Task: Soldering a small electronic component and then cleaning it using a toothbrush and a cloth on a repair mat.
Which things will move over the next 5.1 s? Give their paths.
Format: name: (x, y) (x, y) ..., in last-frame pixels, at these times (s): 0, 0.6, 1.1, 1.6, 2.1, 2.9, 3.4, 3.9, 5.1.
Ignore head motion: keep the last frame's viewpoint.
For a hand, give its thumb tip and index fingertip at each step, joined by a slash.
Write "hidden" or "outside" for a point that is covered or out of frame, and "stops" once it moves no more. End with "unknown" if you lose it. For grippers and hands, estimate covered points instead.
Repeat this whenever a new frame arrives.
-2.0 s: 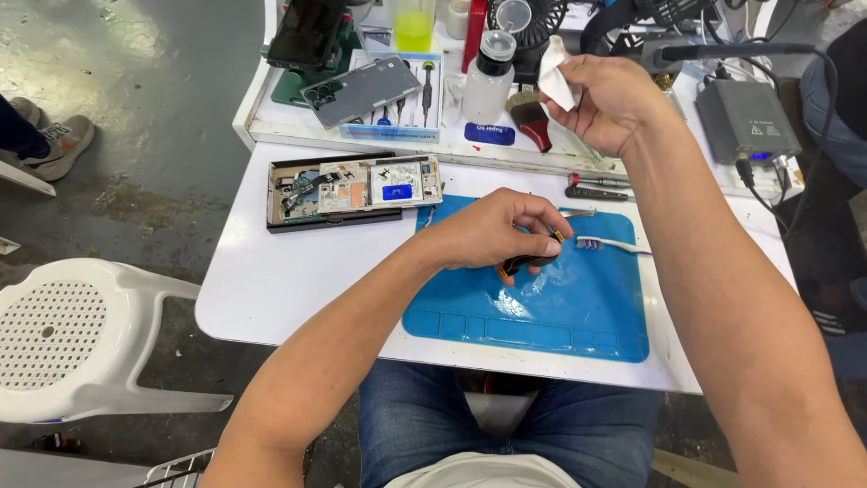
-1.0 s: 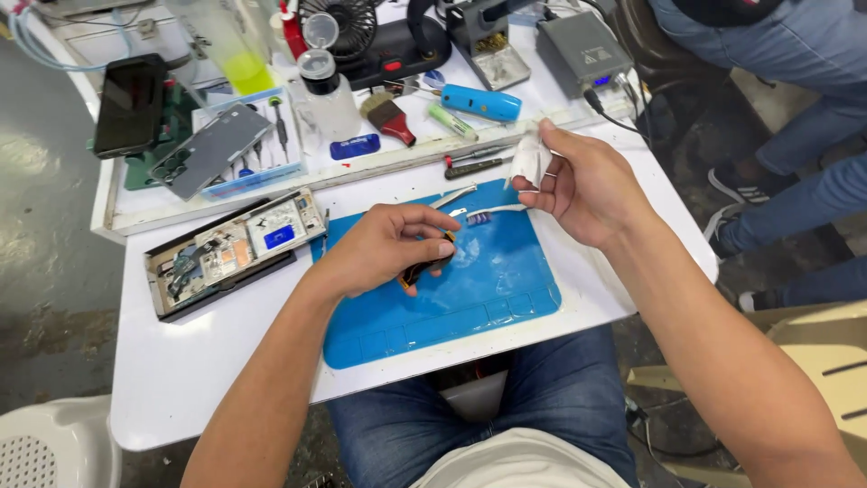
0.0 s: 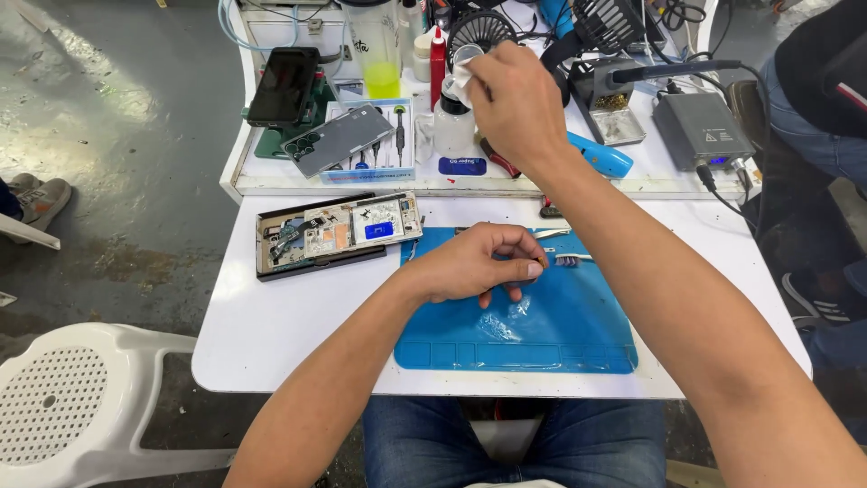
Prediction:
white cleaning cloth: (462, 81) (504, 77) (459, 93) (455, 89) (515, 147) (528, 216) stops
wide black curved flex cable: (522, 264) (522, 263) (540, 259) (532, 239) (502, 185) (489, 218) (495, 219) stops
left hand: (540, 270)/(543, 270) (539, 270)/(543, 269) (537, 267)/(542, 267) (530, 249)/(538, 244) (502, 193)/(507, 178) (526, 212)/(530, 205) (536, 208)/(535, 205) (532, 211)/(535, 214) (528, 209)/(532, 212)
right hand: (479, 78)/(474, 81) (510, 54)/(505, 77) (457, 94)/(484, 105) (456, 90)/(477, 93) (517, 141)/(516, 151) (535, 211)/(530, 202) (544, 211)/(538, 202) (545, 209)/(542, 218) (546, 203)/(543, 218)

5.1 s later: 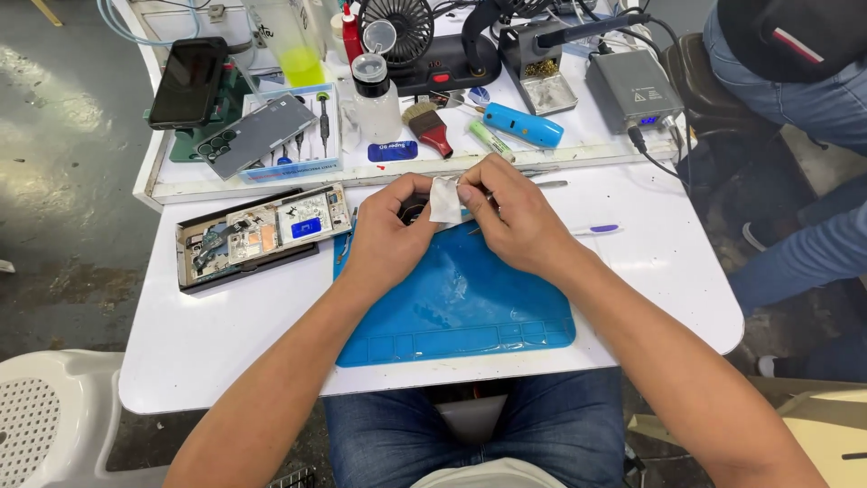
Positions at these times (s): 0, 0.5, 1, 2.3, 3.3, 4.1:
white cleaning cloth: (446, 201) (448, 200) (448, 201) (450, 198) (457, 189) (476, 187)
wide black curved flex cable: (412, 209) (419, 217) (418, 216) (422, 213) (420, 212) (446, 202)
left hand: (444, 190)/(450, 193) (453, 199)/(460, 195) (447, 208)/(457, 201) (450, 207)/(455, 205) (456, 206)/(465, 189) (446, 197)/(450, 194)
right hand: (462, 182)/(464, 198) (466, 179)/(469, 201) (466, 191)/(466, 198) (465, 182)/(465, 197) (485, 165)/(481, 175) (482, 190)/(472, 167)

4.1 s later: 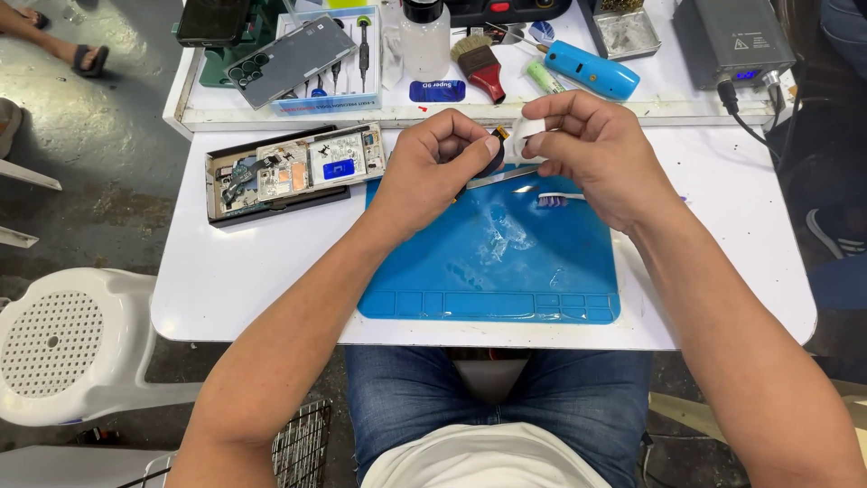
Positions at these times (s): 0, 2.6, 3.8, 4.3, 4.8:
white cleaning cloth: (527, 138) (535, 165) (538, 147) (524, 163) (544, 144)
wide black curved flex cable: (492, 153) (482, 152) (515, 124) (505, 118) (516, 146)
right hand: (533, 142)/(525, 114) (524, 149)/(526, 157) (565, 104)/(554, 99) (532, 119)/(515, 139) (537, 133)/(542, 127)

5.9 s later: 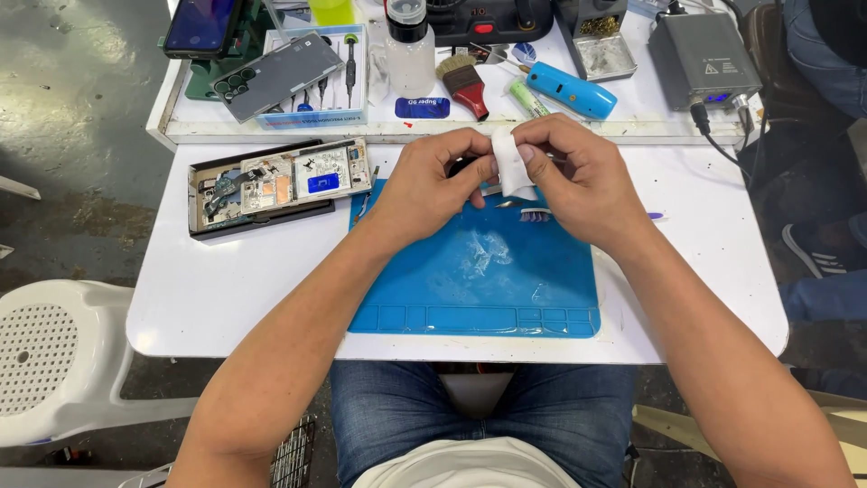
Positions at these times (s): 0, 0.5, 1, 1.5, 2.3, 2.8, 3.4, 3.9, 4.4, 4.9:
white cleaning cloth: (511, 164) (515, 168) (514, 166) (512, 164) (513, 166) (513, 164) (539, 130) (513, 180) (525, 186) (528, 177)
wide black curved flex cable: (463, 165) (463, 167) (467, 171) (469, 177) (465, 178) (484, 169) (508, 158) (491, 166) (499, 167) (507, 154)
left hand: (497, 157)/(505, 160) (500, 159)/(512, 159) (504, 162)/(507, 166) (502, 162)/(509, 171) (506, 162)/(511, 173) (506, 163)/(509, 176) (507, 153)/(515, 154) (495, 141)/(495, 147) (499, 146)/(497, 148) (457, 105)/(462, 106)
right hand: (526, 143)/(510, 142) (529, 141)/(521, 147) (526, 150)/(517, 155) (528, 148)/(522, 160) (530, 149)/(519, 163) (527, 149)/(516, 162) (560, 107)/(554, 128) (526, 149)/(516, 150) (514, 149)/(517, 160) (523, 140)/(525, 149)

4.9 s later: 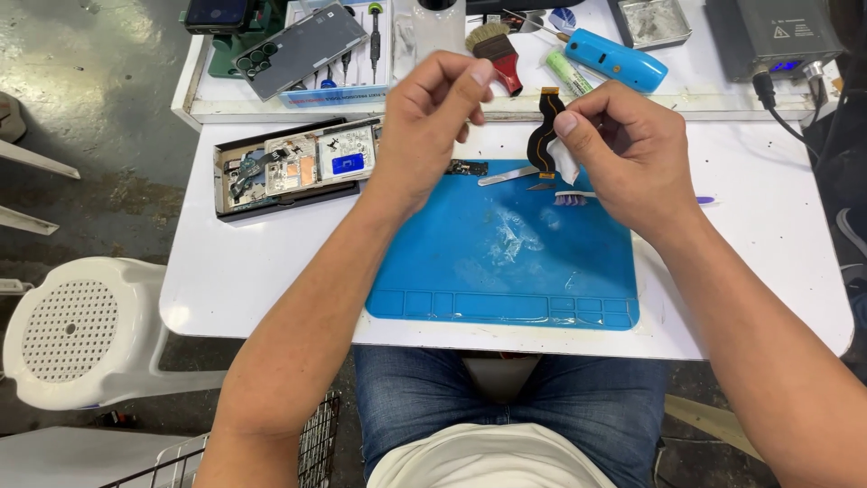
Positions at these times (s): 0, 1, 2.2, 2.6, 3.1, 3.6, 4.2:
white cleaning cloth: (564, 159) (547, 148) (577, 128) (565, 148) (559, 149) stops
wide black curved flex cable: (543, 134) (245, 175) (234, 183) stops
thin flex strip with gold ends: (393, 182) (393, 182) (393, 182) (393, 182) (402, 176) (487, 216) (547, 177)
left hand: (489, 81)/(494, 81) (238, 165)/(232, 152) (438, 139)/(448, 125) (394, 177)/(372, 195) (376, 198)/(366, 207) (430, 239)/(438, 241) (511, 189)/(509, 173)
right hand: (560, 118)/(562, 128) (552, 125)/(548, 125) (602, 111)/(592, 106) (597, 119)/(594, 116) (572, 126)/(568, 123) (518, 168)/(506, 163) (562, 137)/(562, 155)

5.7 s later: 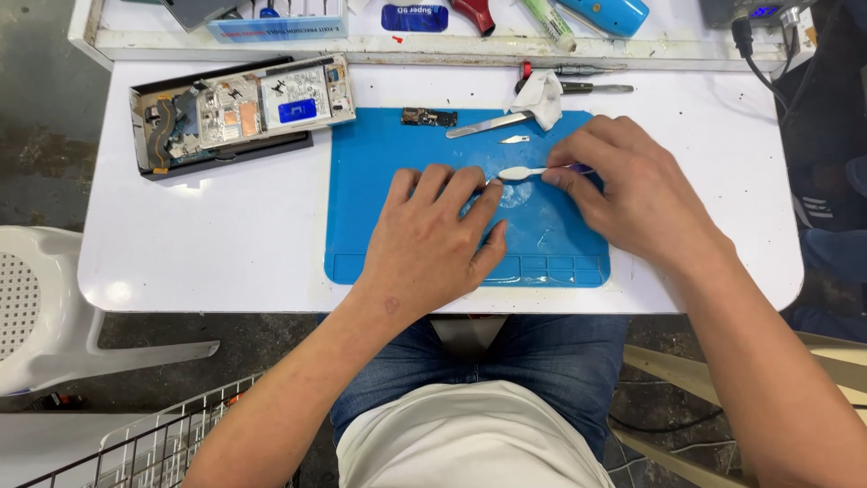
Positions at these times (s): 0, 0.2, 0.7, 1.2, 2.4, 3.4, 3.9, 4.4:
white cleaning cloth: (538, 98) (538, 98) (538, 98) (538, 98) (538, 98) (538, 98) (538, 108) (528, 72)
thin flex strip with gold ends: (485, 183) (489, 181) (495, 181) (488, 191) (481, 192) (493, 180) (496, 74) (512, 81)
white and purple toothbrush: (553, 171) (551, 170) (570, 170) (511, 267) (466, 271) (575, 134) stops
left hand: (508, 222)/(497, 186) (507, 225)/(496, 187) (500, 223)/(497, 189) (452, 209)/(467, 205) (456, 204)/(459, 180) (486, 193)/(490, 179) (498, 74)/(494, 88) (509, 82)/(513, 91)
right hand: (557, 170)/(560, 166) (558, 170)/(560, 165) (570, 173)/(574, 170) (536, 272)/(533, 251) (495, 265)/(494, 255) (522, 182)/(520, 181) (545, 96)/(539, 95) (549, 63)/(545, 70)

